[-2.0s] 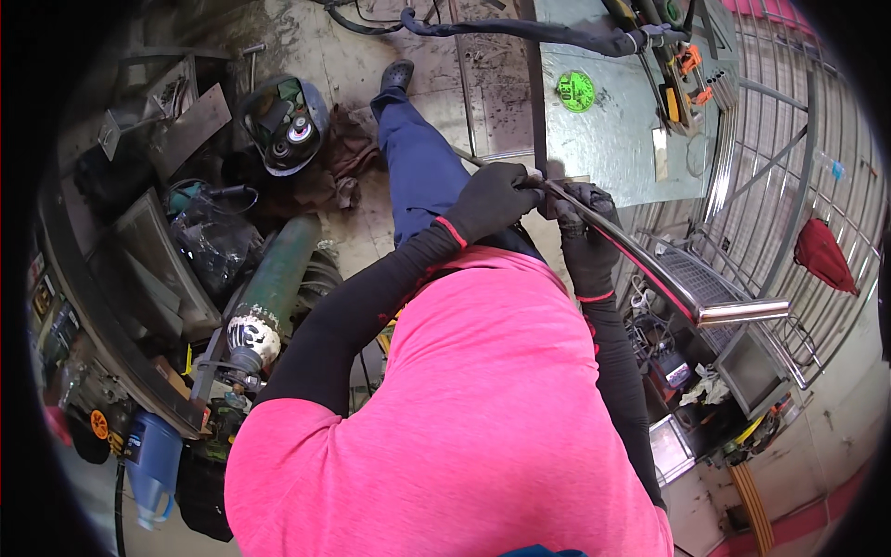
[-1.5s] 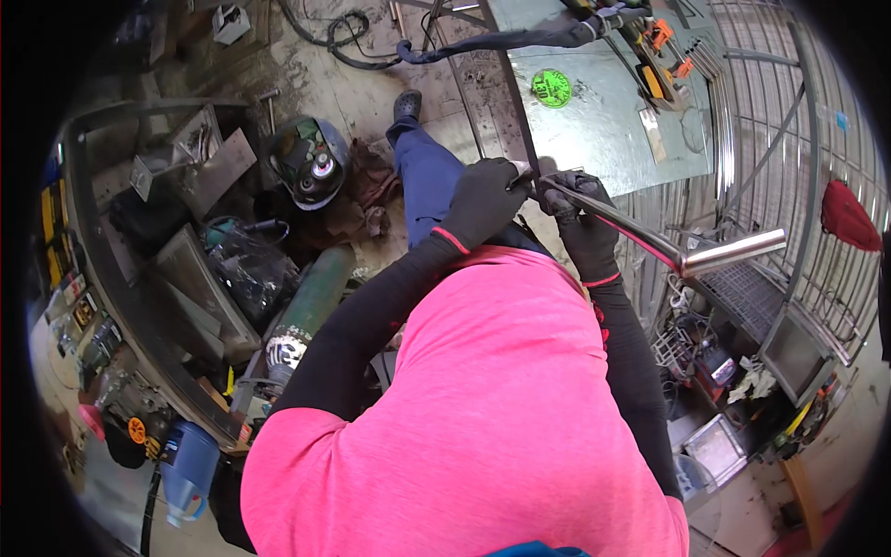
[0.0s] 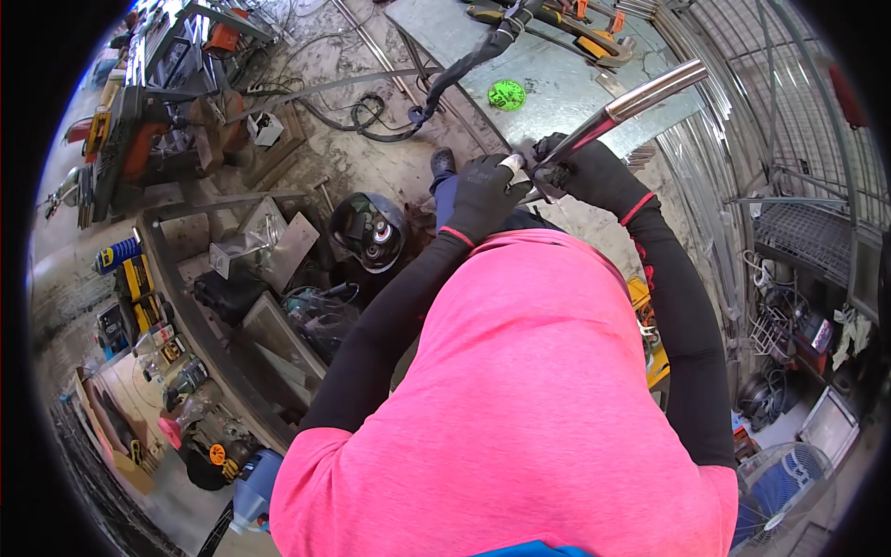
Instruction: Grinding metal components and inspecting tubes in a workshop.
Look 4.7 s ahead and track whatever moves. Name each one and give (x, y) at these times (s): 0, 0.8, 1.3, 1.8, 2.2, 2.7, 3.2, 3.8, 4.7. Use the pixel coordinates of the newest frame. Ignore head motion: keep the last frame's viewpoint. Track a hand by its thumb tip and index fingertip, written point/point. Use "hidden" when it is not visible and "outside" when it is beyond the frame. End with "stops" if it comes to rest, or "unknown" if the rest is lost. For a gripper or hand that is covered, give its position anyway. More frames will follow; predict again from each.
bent stainless steel tube: (590, 128) (582, 130) (661, 108) (722, 210) (682, 215) (666, 187) (673, 192) (664, 198) (694, 127)
small flat metal try square: (529, 184) (523, 176) (526, 169) (529, 162) (521, 165) (563, 149) (603, 165) (628, 180) (643, 205)
left hand: (528, 185)/(520, 159) (533, 184)/(523, 169) (538, 182)/(533, 158) (513, 160)/(509, 155) (510, 154)/(511, 166) (529, 116)/(554, 138) (569, 143)/(578, 149) (599, 147)/(600, 161) (711, 134)/(735, 99)
right hand: (543, 176)/(538, 156) (533, 172)/(533, 158) (656, 181)/(661, 158) (688, 219)/(684, 203) (678, 211)/(674, 200) (683, 192)/(675, 169) (685, 196)/(680, 172) (693, 202)/(679, 173) (690, 122)/(662, 98)

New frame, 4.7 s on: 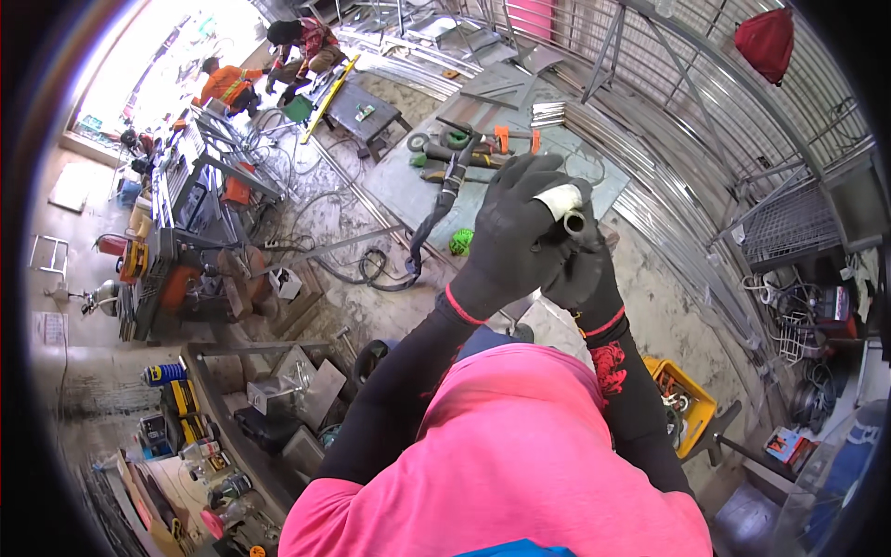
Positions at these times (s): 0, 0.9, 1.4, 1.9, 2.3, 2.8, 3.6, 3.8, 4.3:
bent stainless steel tube: (574, 226) (577, 234) (575, 250) (575, 261) (570, 264) (599, 181) (616, 166) stops
left hand: (575, 228)/(578, 191) (558, 241)/(580, 207) (562, 248)/(587, 220) (567, 257)/(590, 231) (569, 262)/(585, 233) (549, 264)/(597, 246) (544, 265)/(588, 250) (545, 265)/(587, 249) (541, 258)/(572, 235)
right hand: (582, 217)/(553, 210) (572, 220)/(552, 225) (570, 226)/(551, 229) (573, 232)/(557, 231) (566, 230)/(541, 232) (601, 189)/(577, 179) (618, 189)/(593, 168) (617, 185)/(594, 171) (604, 194)/(582, 174)

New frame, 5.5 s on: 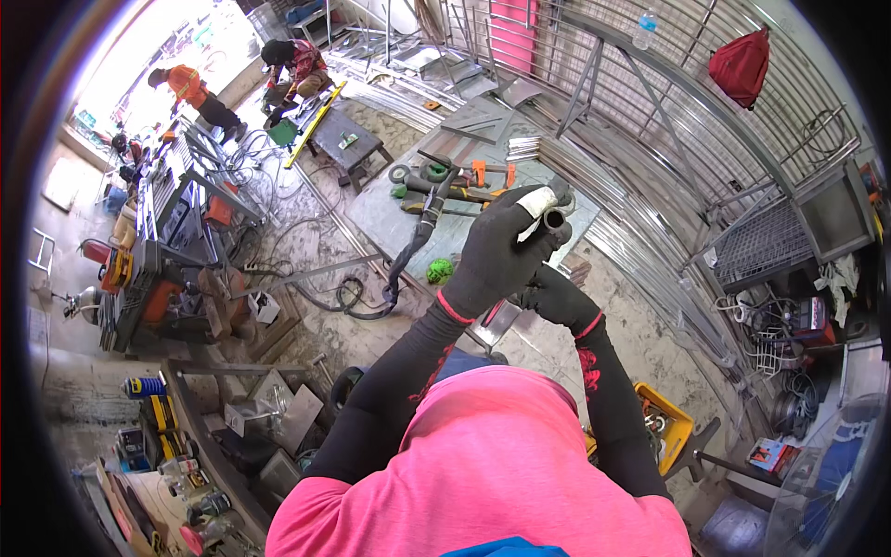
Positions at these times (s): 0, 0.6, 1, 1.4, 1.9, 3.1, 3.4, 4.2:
bent stainless steel tube: (554, 223) (548, 207) (549, 201) (606, 240) (573, 252) (495, 273) (496, 273) (473, 257)
TIG welding torch with wrapped cable: (433, 207) (433, 207) (433, 207) (433, 207) (433, 207) (433, 207) (434, 206) (371, 335)
left hand: (563, 231)/(560, 195) (557, 224)/(551, 198) (544, 217)/(539, 188) (483, 280)/(480, 255) (483, 324)/(478, 298) (427, 214)/(404, 203) (443, 201)/(430, 208) (366, 339)/(377, 326)
right hand: (508, 297)/(497, 275) (502, 301)/(490, 279) (507, 297)/(496, 277) (563, 255)/(571, 237) (525, 267)/(543, 249) (477, 306)/(481, 295) (479, 308)/(478, 294) (468, 304)/(463, 290)

